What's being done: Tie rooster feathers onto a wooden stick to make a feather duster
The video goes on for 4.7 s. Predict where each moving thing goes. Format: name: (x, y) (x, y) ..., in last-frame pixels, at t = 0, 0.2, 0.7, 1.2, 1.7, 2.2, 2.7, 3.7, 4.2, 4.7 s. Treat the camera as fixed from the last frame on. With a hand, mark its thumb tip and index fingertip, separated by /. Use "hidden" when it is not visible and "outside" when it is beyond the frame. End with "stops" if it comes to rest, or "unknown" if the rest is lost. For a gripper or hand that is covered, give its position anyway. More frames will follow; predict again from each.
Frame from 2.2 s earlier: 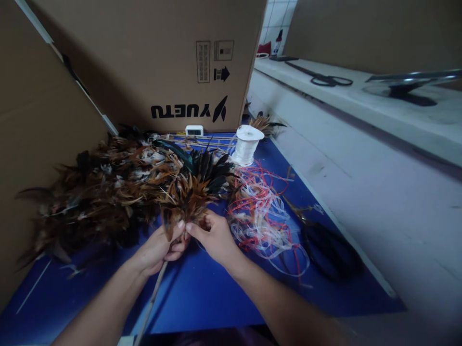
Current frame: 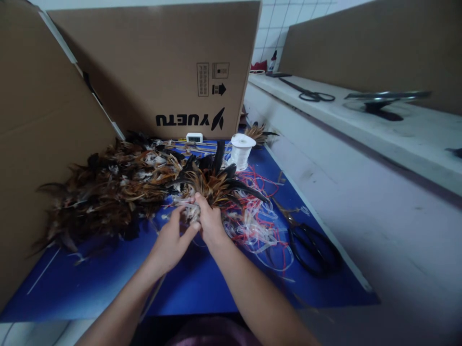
feather duster on wooden stick: (202, 195) (199, 197) (199, 195) (194, 197) (192, 198) (191, 198) (184, 198) (180, 200) (184, 201) (187, 201)
left hand: (194, 222)/(189, 211) (180, 209)/(185, 216) (190, 213)/(193, 220) (191, 215)/(193, 225) (189, 219)/(194, 221) (189, 217)/(185, 224) (186, 213)/(185, 219) (186, 215)/(182, 225) unknown
right hand: (196, 193)/(192, 200) (196, 193)/(193, 200) (190, 196)/(186, 204) (188, 197)/(184, 206) (185, 201)/(177, 209) (186, 201)/(181, 203) (193, 217)/(192, 206) (178, 231)/(177, 226) (117, 229)/(119, 234) (128, 215)/(126, 215)

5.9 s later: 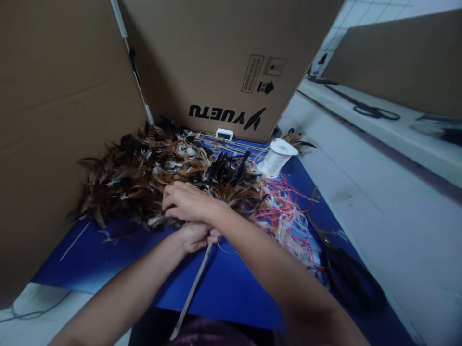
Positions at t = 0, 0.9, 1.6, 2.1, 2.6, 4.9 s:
feather duster on wooden stick: (227, 195) (228, 201) (227, 202) (226, 202) (227, 203) (230, 205)
small brown feather tuft: (165, 213) (231, 208) (230, 209) (227, 208) hidden hidden
left hand: (225, 225)/(217, 225) (228, 221)/(225, 226) (230, 223)/(228, 228) (231, 224)/(228, 230) (231, 223)/(226, 229) (225, 229)/(221, 231)
right hand: (167, 212)/(164, 213) (237, 215)/(233, 220) (236, 215)/(232, 217) (234, 213)/(229, 215) (248, 208)/(244, 199) (162, 214)/(161, 217)

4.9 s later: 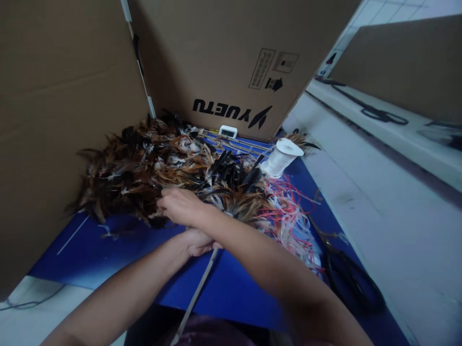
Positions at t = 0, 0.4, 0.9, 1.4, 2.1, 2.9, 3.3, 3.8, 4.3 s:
feather duster on wooden stick: (235, 204) (231, 217) (230, 202) (233, 202) (232, 202) (236, 199) (229, 217) (228, 197) (229, 199)
small brown feather tuft: (159, 206) (178, 188) (231, 218) (236, 218) (235, 216) hidden hidden hidden hidden
small brown feather tuft: hidden hidden hidden hidden hidden hidden (184, 205) (226, 215) (230, 218)
left hand: (229, 228)/(225, 230) (239, 229)/(233, 233) (239, 229)/(233, 232) (237, 228)/(235, 229) (240, 230)/(235, 233) (238, 233)/(229, 235) (240, 229)/(234, 233) (241, 231)/(233, 234) (242, 234)/(232, 235)
right hand: (165, 210)/(163, 213) (185, 192)/(174, 181) (239, 219)/(230, 223) (245, 220)/(241, 225) (242, 217)/(238, 219) unknown

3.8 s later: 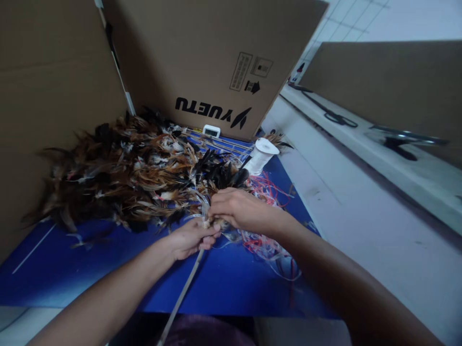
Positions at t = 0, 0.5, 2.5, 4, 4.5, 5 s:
feather duster on wooden stick: (212, 195) (212, 197) (216, 197) (219, 214) (219, 216) (219, 203)
small brown feather tuft: hidden hidden (167, 202) (212, 204) (208, 207) hidden
right hand: (214, 215)/(210, 221) (216, 221)/(217, 220) (179, 205)/(178, 211) (222, 210)/(213, 215) (219, 212)/(211, 218) (237, 195)/(224, 190)

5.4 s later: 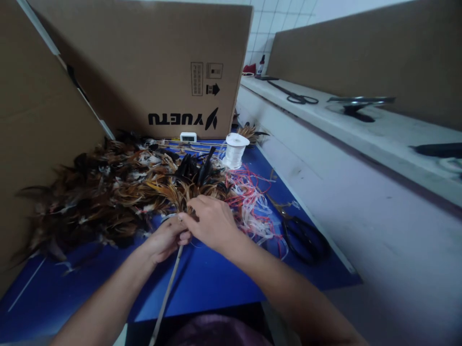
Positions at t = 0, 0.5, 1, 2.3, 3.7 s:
feather duster on wooden stick: (190, 195) (187, 194) (190, 194) (184, 189) (161, 189)
white tying string: hidden hidden hidden (201, 209) (183, 216)
left hand: (194, 221)/(185, 232) (193, 225)/(181, 234) (194, 224)/(183, 232) (184, 209)/(184, 214) (164, 204)/(159, 212)
right hand: (184, 211)/(188, 209) (179, 209)/(182, 211) (179, 212)/(182, 216) (207, 213)/(210, 206) (192, 223)/(190, 230)

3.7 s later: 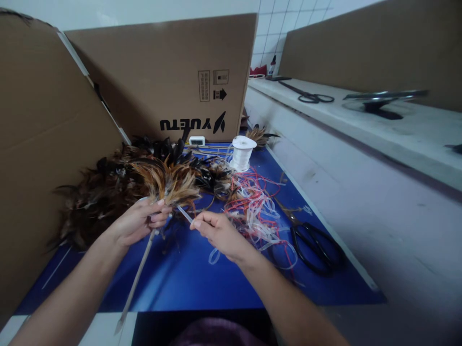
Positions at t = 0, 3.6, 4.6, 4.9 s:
feather duster on wooden stick: (166, 189) (147, 181) (183, 191) (186, 193)
white tying string: (186, 215) (118, 192) (183, 209) (187, 210)
left hand: (168, 203)/(164, 210) (133, 208)/(137, 210) (180, 205)/(173, 213) (187, 207)/(179, 215)
right hand: (194, 221)/(192, 229) (180, 221)/(178, 190) (189, 213)/(183, 215) (195, 214)/(188, 218)

